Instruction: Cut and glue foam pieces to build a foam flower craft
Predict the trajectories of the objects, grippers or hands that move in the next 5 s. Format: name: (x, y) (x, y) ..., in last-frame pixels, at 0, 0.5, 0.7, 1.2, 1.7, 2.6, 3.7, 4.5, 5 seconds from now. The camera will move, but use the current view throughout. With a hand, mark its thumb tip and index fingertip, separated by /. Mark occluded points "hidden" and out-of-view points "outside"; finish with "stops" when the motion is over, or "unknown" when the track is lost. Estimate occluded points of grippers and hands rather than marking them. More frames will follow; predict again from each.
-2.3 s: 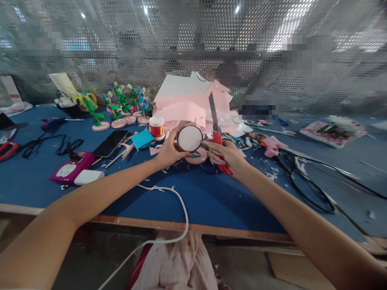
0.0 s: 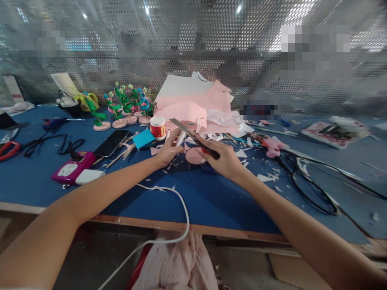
white foam disc with dark rim: (180, 139) (178, 140) (179, 139) (182, 141) (180, 138) (182, 142) (184, 140) (190, 139) (190, 141)
red and black utility knife: (199, 140) (197, 143) (198, 141) (199, 141) (198, 140) (208, 133) (220, 138) (224, 137) (222, 136)
left hand: (183, 151)/(188, 129) (182, 151)/(189, 130) (184, 150)/(187, 127) (188, 152)/(188, 126) (184, 149)/(186, 127) (169, 122)/(194, 130) (183, 138)/(190, 129) (191, 148)/(194, 136) (190, 142)/(199, 141)
right hand: (200, 150)/(194, 137) (199, 153)/(191, 140) (200, 151)/(194, 135) (201, 149)/(195, 136) (201, 150)/(195, 135) (208, 144)/(208, 125) (210, 136)/(209, 138) (204, 145)/(206, 137) (202, 147)/(205, 134)

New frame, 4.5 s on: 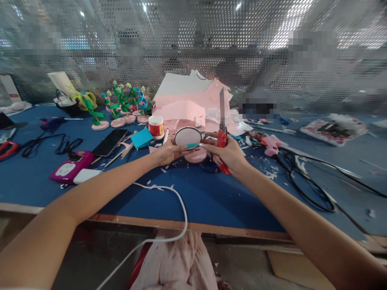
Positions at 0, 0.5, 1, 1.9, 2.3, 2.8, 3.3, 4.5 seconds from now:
white foam disc with dark rim: (188, 138) (189, 140) (189, 142) (184, 140) (184, 141) (183, 141) (179, 135) (191, 154)
red and black utility knife: (223, 135) (220, 134) (219, 133) (203, 137) (204, 138) (203, 140) (230, 130) (225, 143)
pink hot glue gun: (270, 144) (270, 144) (270, 144) (270, 144) (270, 144) (270, 144) (270, 144) (269, 133)
left hand: (189, 147)/(192, 134) (188, 140)/(197, 140) (185, 136)/(198, 142) (194, 154)/(191, 128) (194, 155)/(191, 130) (192, 153)/(189, 131) (187, 139)/(183, 126) (196, 148)/(194, 145)
right hand: (202, 144)/(205, 135) (200, 146)/(204, 132) (200, 147)/(204, 132) (205, 147)/(205, 146) (206, 148)/(204, 145) (204, 150)/(202, 143) (227, 138)/(235, 137) (260, 132)/(275, 140)

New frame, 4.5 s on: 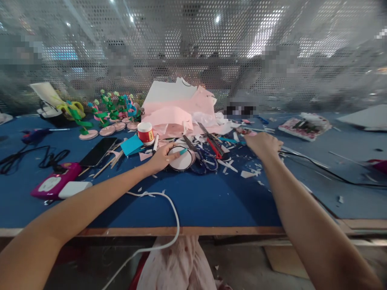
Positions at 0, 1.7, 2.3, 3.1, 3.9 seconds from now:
white foam disc with dark rim: (180, 158) (177, 161) (177, 161) (177, 161) (178, 147)
pink hot glue gun: (249, 134) (239, 120) (246, 118) (260, 116) (235, 127)
small white sheet scrap: hidden (208, 122) (218, 115) (199, 104) (198, 114)
left hand: (184, 152)/(183, 149) (193, 141)/(182, 123) (223, 122)/(219, 124) (216, 113)/(200, 100) (189, 158)/(185, 136)
right hand: (243, 133)/(257, 139) (230, 124)/(236, 130) (229, 124)/(240, 125) (241, 123)/(254, 120) (216, 131)/(227, 131)

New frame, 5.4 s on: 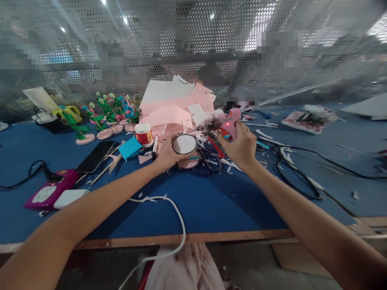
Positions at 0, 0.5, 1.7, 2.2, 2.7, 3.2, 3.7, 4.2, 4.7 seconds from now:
white foam disc with dark rim: (184, 144) (185, 144) (189, 145) (189, 146) stops
pink hot glue gun: (227, 125) (223, 126) (220, 126) (220, 125) (221, 125) (221, 125) (218, 126) stops
left hand: (192, 157)/(179, 135) (195, 157)/(182, 130) (194, 158)/(184, 135) stops
right hand: (218, 132)/(226, 128) (214, 135)/(222, 129) (212, 136)/(222, 124) (215, 135)/(222, 122) (214, 135)/(222, 122) (215, 134)/(222, 122) (217, 135)/(221, 123) stops

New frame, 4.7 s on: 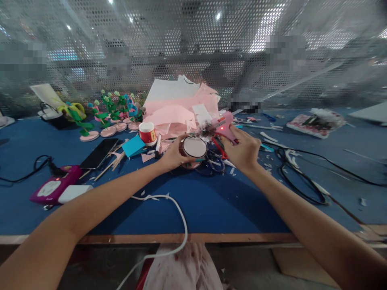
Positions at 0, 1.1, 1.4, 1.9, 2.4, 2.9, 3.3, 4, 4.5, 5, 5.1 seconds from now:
white foam disc with dark rim: (195, 147) (194, 146) (195, 146) (195, 147) (194, 145) (193, 144) (191, 141) (187, 137) (191, 141) stops
pink hot glue gun: (222, 127) (226, 125) (224, 125) (222, 126) (225, 125) (229, 124) (231, 123) (231, 122) (229, 125) (226, 126) (226, 127)
left hand: (198, 161)/(190, 136) (197, 161)/(189, 136) (198, 161)/(190, 136) (198, 161)/(190, 136) (197, 159)/(189, 134) (196, 158)/(190, 133) (195, 155)/(186, 133) (192, 150)/(182, 130) (197, 155)/(187, 133) stops
right hand: (222, 136)/(223, 125) (221, 134)/(227, 123) (215, 135)/(225, 124) (218, 136)/(223, 124) (223, 134)/(226, 123) (227, 132)/(231, 122) (230, 132)/(233, 121) (230, 132)/(234, 121) (218, 134)/(229, 126) (213, 136)/(227, 129) (213, 135)/(227, 129)

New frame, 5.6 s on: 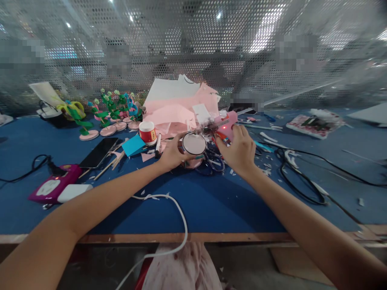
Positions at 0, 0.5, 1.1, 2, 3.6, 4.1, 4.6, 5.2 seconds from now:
pink hot glue gun: (224, 126) (225, 127) (224, 127) (219, 129) stops
right hand: (217, 136)/(224, 129) (219, 136)/(223, 130) (220, 137)/(224, 129) (219, 138)/(220, 130) (219, 139)/(217, 133) stops

